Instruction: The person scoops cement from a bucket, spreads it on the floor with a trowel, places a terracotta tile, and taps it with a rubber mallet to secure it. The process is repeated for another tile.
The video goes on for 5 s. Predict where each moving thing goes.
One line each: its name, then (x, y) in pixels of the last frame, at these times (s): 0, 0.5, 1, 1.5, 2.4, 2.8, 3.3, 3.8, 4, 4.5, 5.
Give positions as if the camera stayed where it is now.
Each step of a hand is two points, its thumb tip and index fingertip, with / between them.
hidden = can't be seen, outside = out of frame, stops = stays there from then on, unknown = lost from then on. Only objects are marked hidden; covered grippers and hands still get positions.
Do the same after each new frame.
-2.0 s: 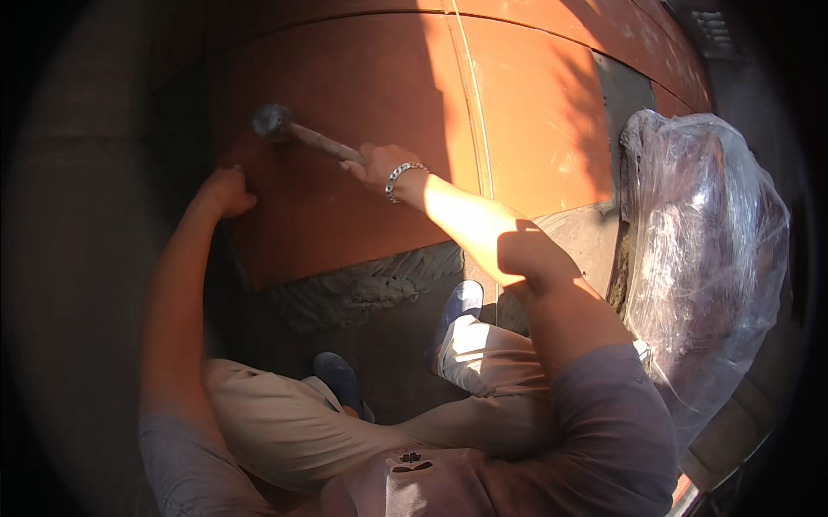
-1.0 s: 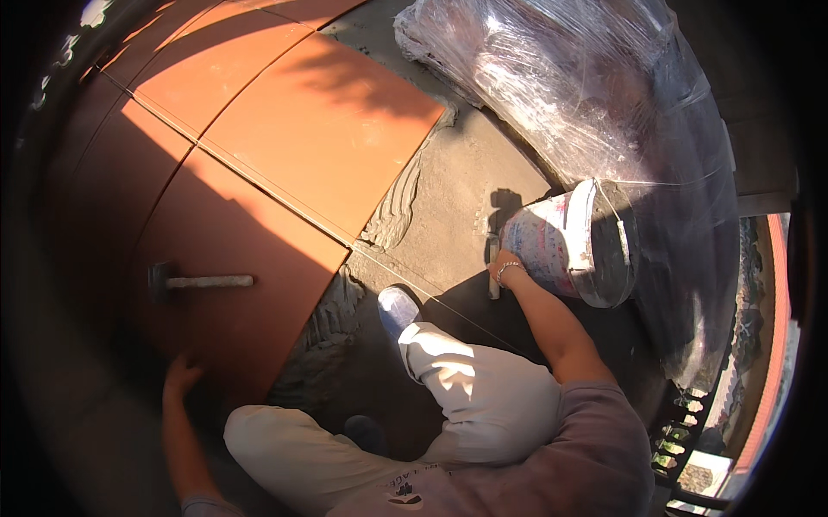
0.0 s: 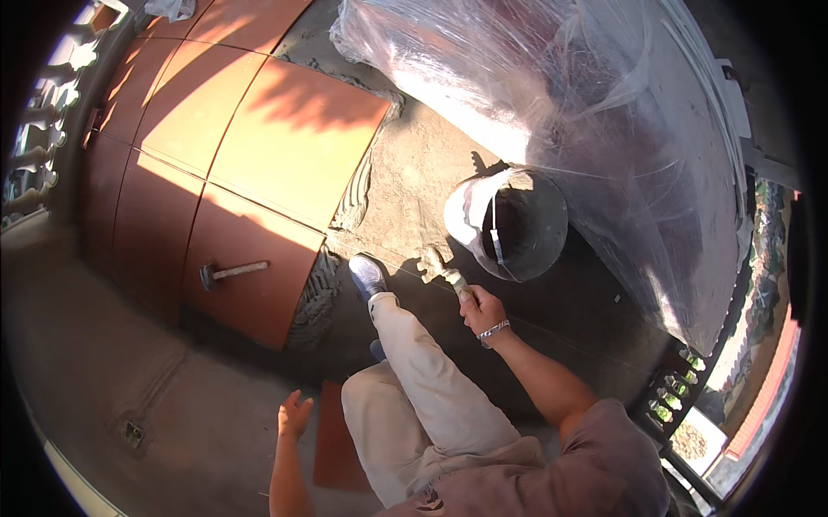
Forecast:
notched trowel: (444, 273) (574, 294) (572, 270) (578, 246) (620, 274) (639, 289) (633, 288) (624, 283) (583, 219) (485, 23) (567, 219)
cement bucket: (507, 224) (507, 224) (507, 224) (507, 224) (511, 239) (459, 337) (389, 366) (385, 383) (381, 384) (412, 409) (396, 418)
left hand: (311, 401)/(297, 392) (363, 412)/(345, 406) (420, 394)/(396, 387) (477, 280)/(457, 285) (514, 255)/(522, 266) (470, 347)/(475, 349) (405, 372)/(404, 370) (397, 387)/(395, 391) (372, 393)/(374, 392) (426, 409)/(430, 412) (611, 398)/(597, 397)
right hand: (463, 291)/(464, 295) (568, 301)/(568, 311) (569, 277)/(575, 280) (573, 257)/(576, 258) (623, 269)/(624, 266) (628, 276)/(630, 271) (636, 285)/(641, 279) (622, 274)/(626, 267) (577, 220)/(578, 210) (526, 116)/(516, 95) (626, 216)/(609, 195)

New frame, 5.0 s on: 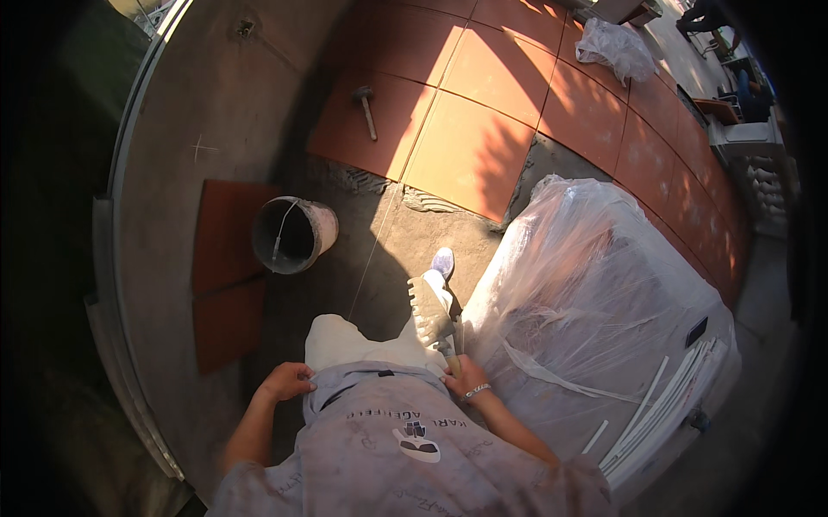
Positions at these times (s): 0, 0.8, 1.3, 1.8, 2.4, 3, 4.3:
notched trowel: (433, 318) (434, 218) (414, 198) (409, 195) (464, 217) (489, 246) (489, 247)
cement bucket: (294, 234) (294, 230) (288, 227) (287, 231) (275, 231) (275, 227) (270, 226)
left hand: (313, 389)/(312, 380) (278, 274)/(274, 262) (269, 267)/(268, 262) (266, 268)/(266, 262) (257, 268)/(259, 263) stops
right hand: (442, 378)/(453, 365) (443, 231)/(455, 229) (426, 204)/(436, 202) (422, 197)/(433, 197) (478, 225)/(487, 228) (484, 256)/(488, 262) (479, 259)/(484, 260)

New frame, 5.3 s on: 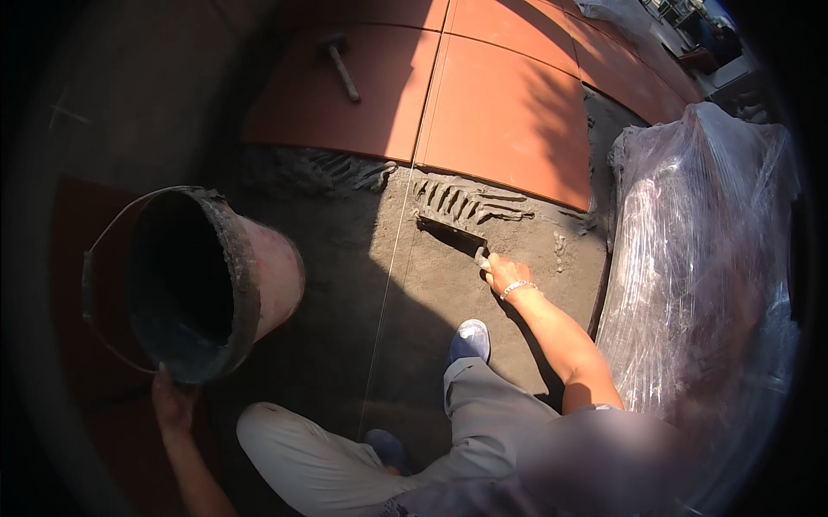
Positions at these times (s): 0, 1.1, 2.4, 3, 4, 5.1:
notched trowel: (459, 235) (504, 266) hidden hidden (389, 256) (310, 327)
cement bucket: (207, 284) (204, 274) (297, 317) (277, 330) (257, 335) (280, 324)
left hand: (159, 367)/(170, 354) (134, 315)/(147, 305) (223, 319)/(224, 239) (232, 328)/(228, 246) (253, 343)/(240, 270) (227, 348)/(199, 275)
right hand: (489, 274)/(497, 264) (516, 292)/(526, 286) (311, 362)/(306, 315) (344, 309)/(332, 296) (347, 267)/(348, 250) (329, 336)/(338, 322)

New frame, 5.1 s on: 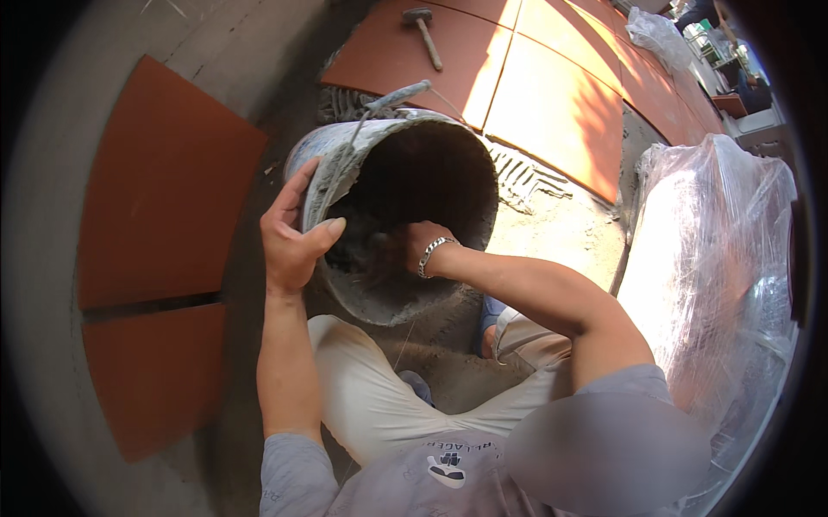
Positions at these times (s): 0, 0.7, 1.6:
notched trowel: (379, 247) (562, 238) hidden
cement bucket: (396, 211) (385, 182) (404, 212)
left hand: (341, 223)/(319, 161) (294, 167)/(287, 132) (346, 216)/(327, 153)
right hand: (398, 256)/(404, 247) (594, 269)/(602, 260) (394, 201)/(394, 191)

